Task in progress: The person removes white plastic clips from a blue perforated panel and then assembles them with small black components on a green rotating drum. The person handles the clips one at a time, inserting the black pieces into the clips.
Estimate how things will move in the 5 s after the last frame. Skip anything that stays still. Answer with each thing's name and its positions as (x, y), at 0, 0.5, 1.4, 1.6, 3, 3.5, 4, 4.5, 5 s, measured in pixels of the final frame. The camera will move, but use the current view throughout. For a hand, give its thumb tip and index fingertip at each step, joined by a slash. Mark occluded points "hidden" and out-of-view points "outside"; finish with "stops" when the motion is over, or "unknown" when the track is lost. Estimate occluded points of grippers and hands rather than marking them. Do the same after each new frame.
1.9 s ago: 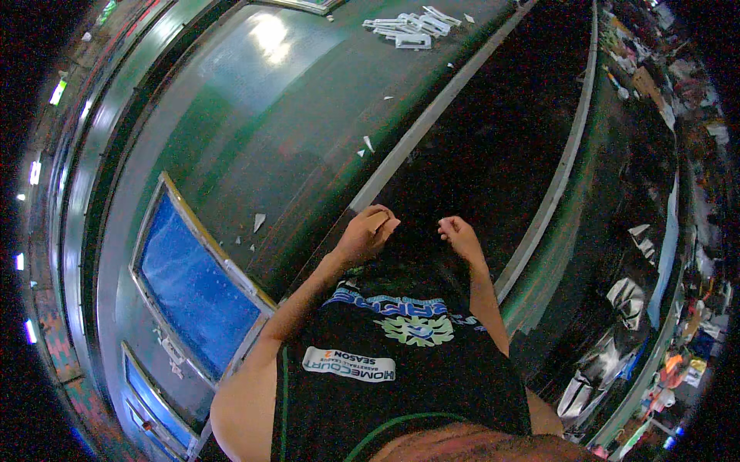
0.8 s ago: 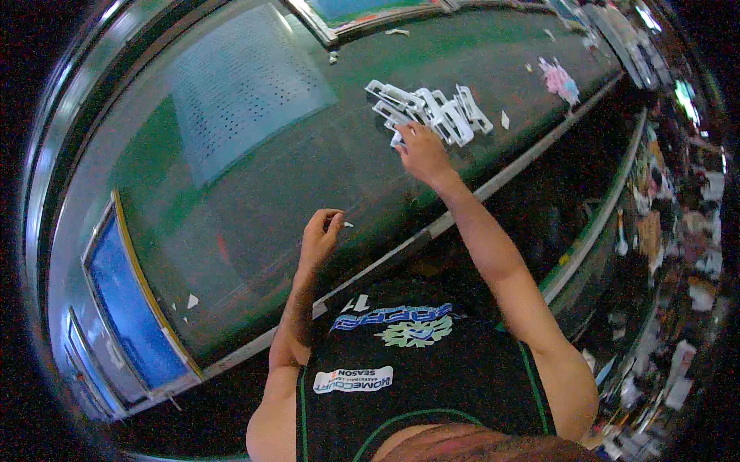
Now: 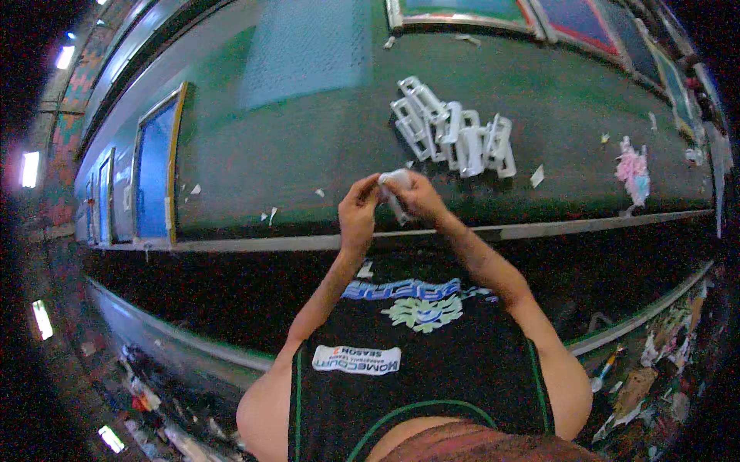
white plastic clip: (394, 192) (279, 162) (352, 157) (364, 144) (364, 145) (353, 137) (358, 146) stops
left hand: (373, 187)/(378, 177) (330, 178)/(329, 168) (369, 167)/(361, 160) (369, 162)/(363, 152) (356, 157)/(362, 145) (366, 172)/(366, 157) (356, 183)/(361, 170) (367, 179)/(366, 167) (372, 177)/(369, 171)
right hand: (384, 184)/(385, 186) (338, 174)/(345, 176) (375, 173)/(371, 173) (376, 169)/(375, 170) (392, 138)/(390, 146) (375, 153)/(375, 150) (375, 166)/(376, 166) (379, 159)/(378, 162) (375, 163)/(380, 161)

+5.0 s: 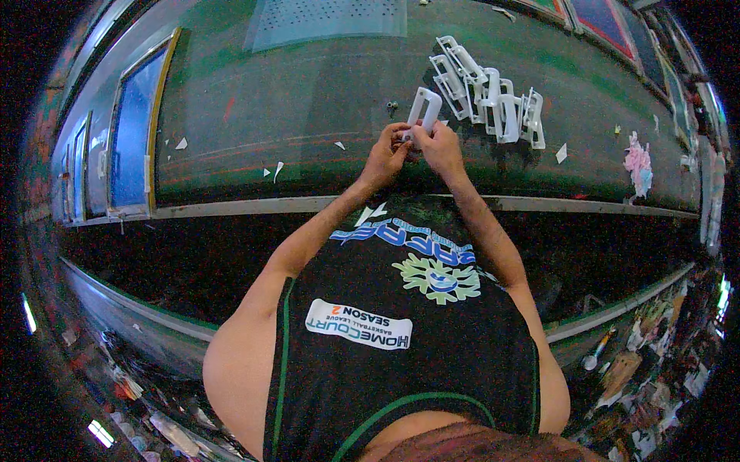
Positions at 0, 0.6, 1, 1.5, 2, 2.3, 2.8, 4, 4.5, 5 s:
white plastic clip: (423, 114) (428, 111) (425, 106) (420, 106) (414, 112) (395, 104) (391, 102) (403, 89) stops
white plastic clip: (447, 76) (447, 76) (447, 76) (447, 76) (447, 76) (447, 76) (447, 76) (442, 70) (428, 108) (431, 122)
left hand: (408, 142)/(406, 134) (413, 137)/(407, 123) (406, 120)/(414, 121) (394, 121)/(403, 120) (382, 115)/(392, 107) (371, 107)/(372, 89) (377, 111)/(370, 92) (405, 113)/(402, 107) (412, 105)/(401, 88) (415, 118)/(416, 102)
right hand: (415, 127)/(418, 125) (420, 123)/(423, 121) (415, 119)/(420, 119) (412, 121)/(419, 109) (412, 123)/(421, 106) (395, 116)/(401, 95) (392, 117)/(406, 104) (441, 86)/(451, 88) (428, 144)/(436, 137) (421, 130)/(419, 114)

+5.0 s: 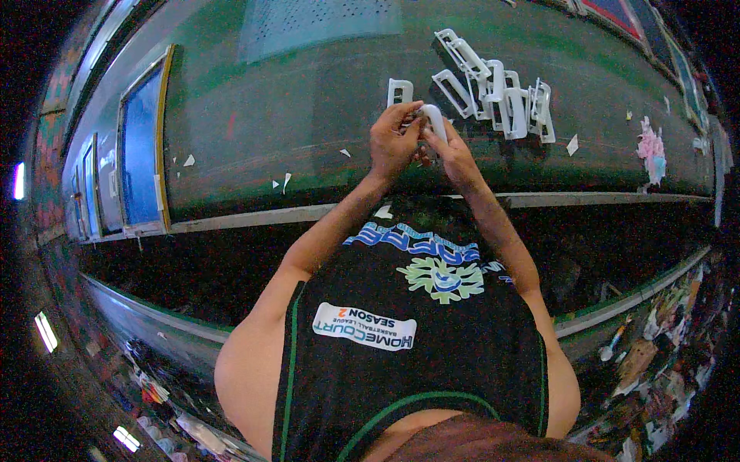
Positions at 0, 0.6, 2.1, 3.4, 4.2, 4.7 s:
white plastic clip: (434, 125) (431, 122) (434, 124) (488, 122) (481, 118) (473, 120)
left hand: (419, 119)/(419, 104) (421, 126)/(413, 105) (427, 123)/(420, 119) (446, 130)/(450, 124) (448, 143)/(461, 129) (441, 142)/(445, 130)
right hand: (426, 131)/(424, 114) (421, 128)/(423, 113) (426, 128)/(428, 116) (489, 112)/(478, 107) (487, 108)/(474, 104) (481, 110)/(467, 103)

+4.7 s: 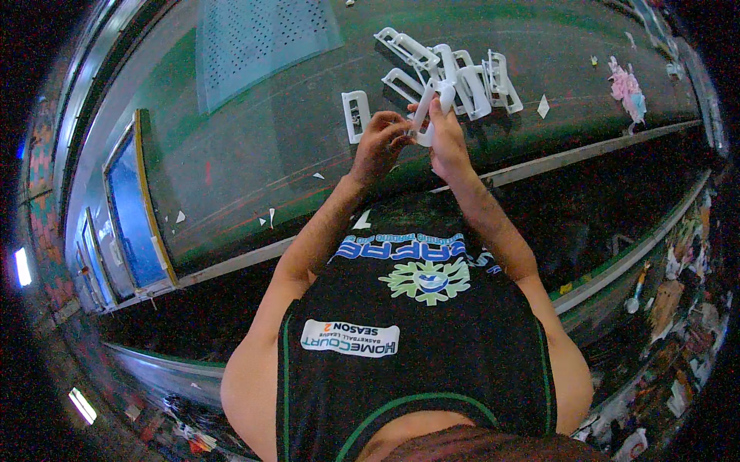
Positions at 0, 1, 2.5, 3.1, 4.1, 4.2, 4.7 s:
right hand: (438, 99)/(424, 95) (436, 99)/(422, 98) (429, 104)/(416, 107) (428, 103)/(415, 106) (424, 104)/(413, 108) (425, 103)/(414, 107) (424, 94)/(415, 95)

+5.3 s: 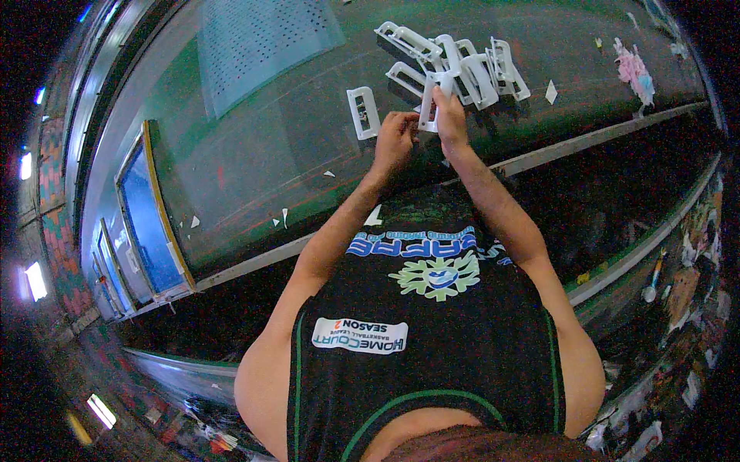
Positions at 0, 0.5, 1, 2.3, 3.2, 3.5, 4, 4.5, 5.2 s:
white plastic clip: (435, 102) (425, 119) (414, 113) stops
white plastic clip: (406, 79) (406, 79) (410, 79) (418, 130) (395, 118) (404, 125) (401, 128) stops
left hand: (418, 125)/(416, 114) (411, 135)/(406, 110) (407, 132)/(397, 111) (403, 121)/(399, 95) (363, 106)/(379, 95) (373, 107)/(386, 97) (375, 114)/(382, 101) (372, 117)/(377, 103) (368, 121)/(361, 98)
right hand: (436, 87)/(428, 90) (421, 113)/(427, 104) (422, 105)/(428, 95) (418, 129)/(403, 119) (387, 121)/(388, 100) (400, 113)/(401, 94) (402, 112)/(390, 109) (401, 116)/(387, 118) (407, 114)/(383, 122)

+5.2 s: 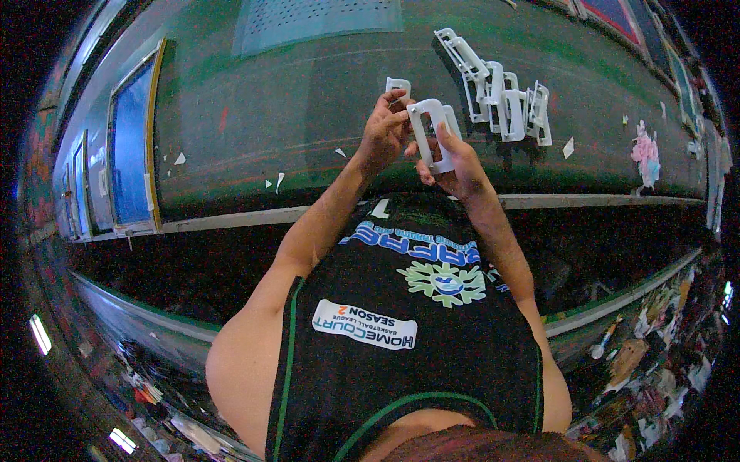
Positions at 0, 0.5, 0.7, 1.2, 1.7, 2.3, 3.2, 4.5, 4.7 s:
white plastic clip: (431, 135) (421, 140) (425, 139) (415, 136) (438, 119) (440, 119) (437, 124) (430, 122) (407, 130)
small black bolt: hidden hidden (389, 117) (367, 112) (345, 108) stops
left hand: (402, 115)/(400, 91) (394, 117)/(399, 85) (387, 118)/(395, 93) (342, 116)/(347, 104) (400, 145)/(411, 129) (415, 147)/(418, 131) (419, 149)/(424, 139) (362, 124)/(363, 117) (343, 117)/(339, 107)
right hand: (445, 123)/(416, 121) (435, 124)/(410, 122) (439, 124)/(413, 121) (420, 123)/(399, 124) (448, 109)/(423, 106) (454, 108)/(427, 104) (442, 114)/(425, 115) (428, 118)/(416, 111) (411, 122)/(403, 120)

